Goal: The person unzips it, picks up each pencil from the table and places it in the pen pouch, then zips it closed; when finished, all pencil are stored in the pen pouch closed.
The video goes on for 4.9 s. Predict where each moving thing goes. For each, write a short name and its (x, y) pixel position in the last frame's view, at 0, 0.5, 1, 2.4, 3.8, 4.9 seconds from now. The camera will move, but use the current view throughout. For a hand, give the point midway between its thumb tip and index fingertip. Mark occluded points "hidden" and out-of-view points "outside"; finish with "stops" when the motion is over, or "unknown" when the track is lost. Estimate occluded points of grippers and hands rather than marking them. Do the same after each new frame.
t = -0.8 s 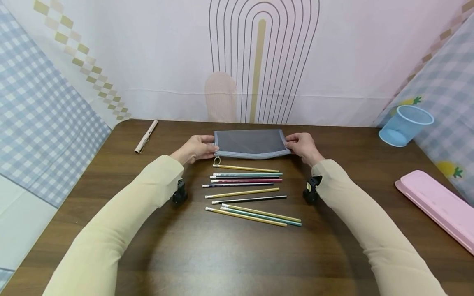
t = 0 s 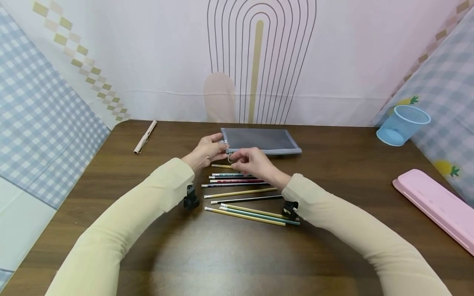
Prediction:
gray mesh pen pouch: (260, 141) (261, 142) (252, 141) (247, 143) (259, 142) (263, 143)
left hand: (227, 140) (228, 143) (221, 143) (213, 143) (228, 148) (263, 150)
right hand: (233, 163) (246, 157) (273, 153) (300, 158) (293, 147) (274, 147)

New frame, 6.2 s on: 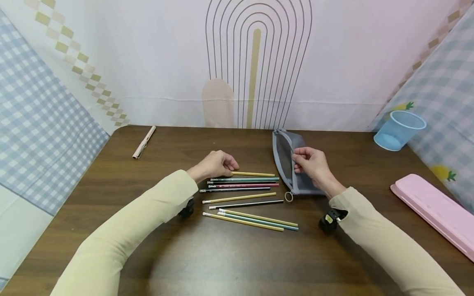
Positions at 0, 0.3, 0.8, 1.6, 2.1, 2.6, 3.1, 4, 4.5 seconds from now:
yellow pencil: (243, 173) (239, 169) (256, 162) (280, 161) hidden hidden hidden hidden hidden
teal green pencil: (244, 179) (244, 179) (244, 179) (244, 179) (244, 179) (244, 179) (243, 174) (280, 163) (286, 157)
left hand: (236, 173) (234, 170) (256, 166) (283, 162) (278, 159) (240, 176) (234, 177) (281, 164) (287, 166)

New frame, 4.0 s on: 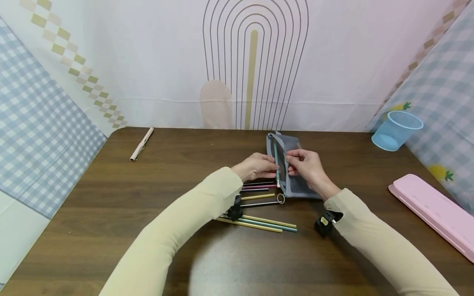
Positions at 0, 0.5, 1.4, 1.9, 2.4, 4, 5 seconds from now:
black pencil: (253, 183) (249, 183) (240, 183) (244, 167) (274, 163) hidden hidden
red pencil: (250, 187) (250, 187) (250, 187) (250, 187) (250, 187) (241, 191) (258, 165)
left hand: (279, 164) (286, 167) (235, 183) (245, 169) (276, 162) (234, 188) (257, 167)

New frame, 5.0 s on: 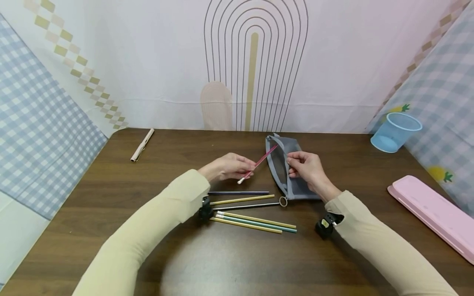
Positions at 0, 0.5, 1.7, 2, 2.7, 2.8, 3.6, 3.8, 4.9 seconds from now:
red pencil: (258, 164) (277, 165) hidden hidden hidden hidden hidden hidden hidden
navy blue pencil: (235, 193) (235, 193) (235, 193) (235, 192) (262, 168) (269, 167) hidden hidden hidden
yellow pencil: (238, 200) (238, 200) (238, 200) (238, 200) (238, 200) (238, 200) (238, 200) (238, 200) (251, 180)
left hand: (256, 167) (281, 165) (234, 189) (231, 192) (264, 168) (272, 167) (262, 177) (244, 191) (251, 180)

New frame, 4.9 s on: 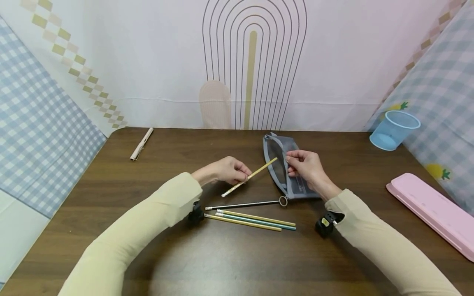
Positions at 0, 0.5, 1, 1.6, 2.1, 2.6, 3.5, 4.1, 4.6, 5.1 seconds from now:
yellow pencil: (250, 177) (274, 165) hidden hidden hidden hidden hidden hidden hidden hidden
black pencil: (243, 205) (243, 205) (243, 205) (243, 205) (240, 201) (255, 174) (281, 172) hidden hidden hidden
left hand: (250, 179) (277, 163) (280, 163) (245, 198) (237, 200) (257, 173) (281, 165) (284, 167) (264, 186) (247, 210)

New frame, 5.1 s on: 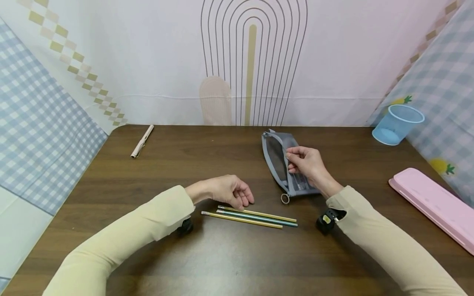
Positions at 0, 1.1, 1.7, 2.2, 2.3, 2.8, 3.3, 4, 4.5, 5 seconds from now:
yellow pencil: (257, 214) (248, 172) (275, 163) hidden hidden hidden hidden hidden hidden hidden
teal green pencil: (257, 218) (257, 218) (257, 218) (257, 218) (257, 218) (257, 218) (257, 218) (257, 210) (249, 173) (273, 165)
left hand: (248, 206) (245, 177) (277, 162) (282, 162) (281, 163) (253, 198) (249, 211) (246, 208) (247, 179) (275, 164)

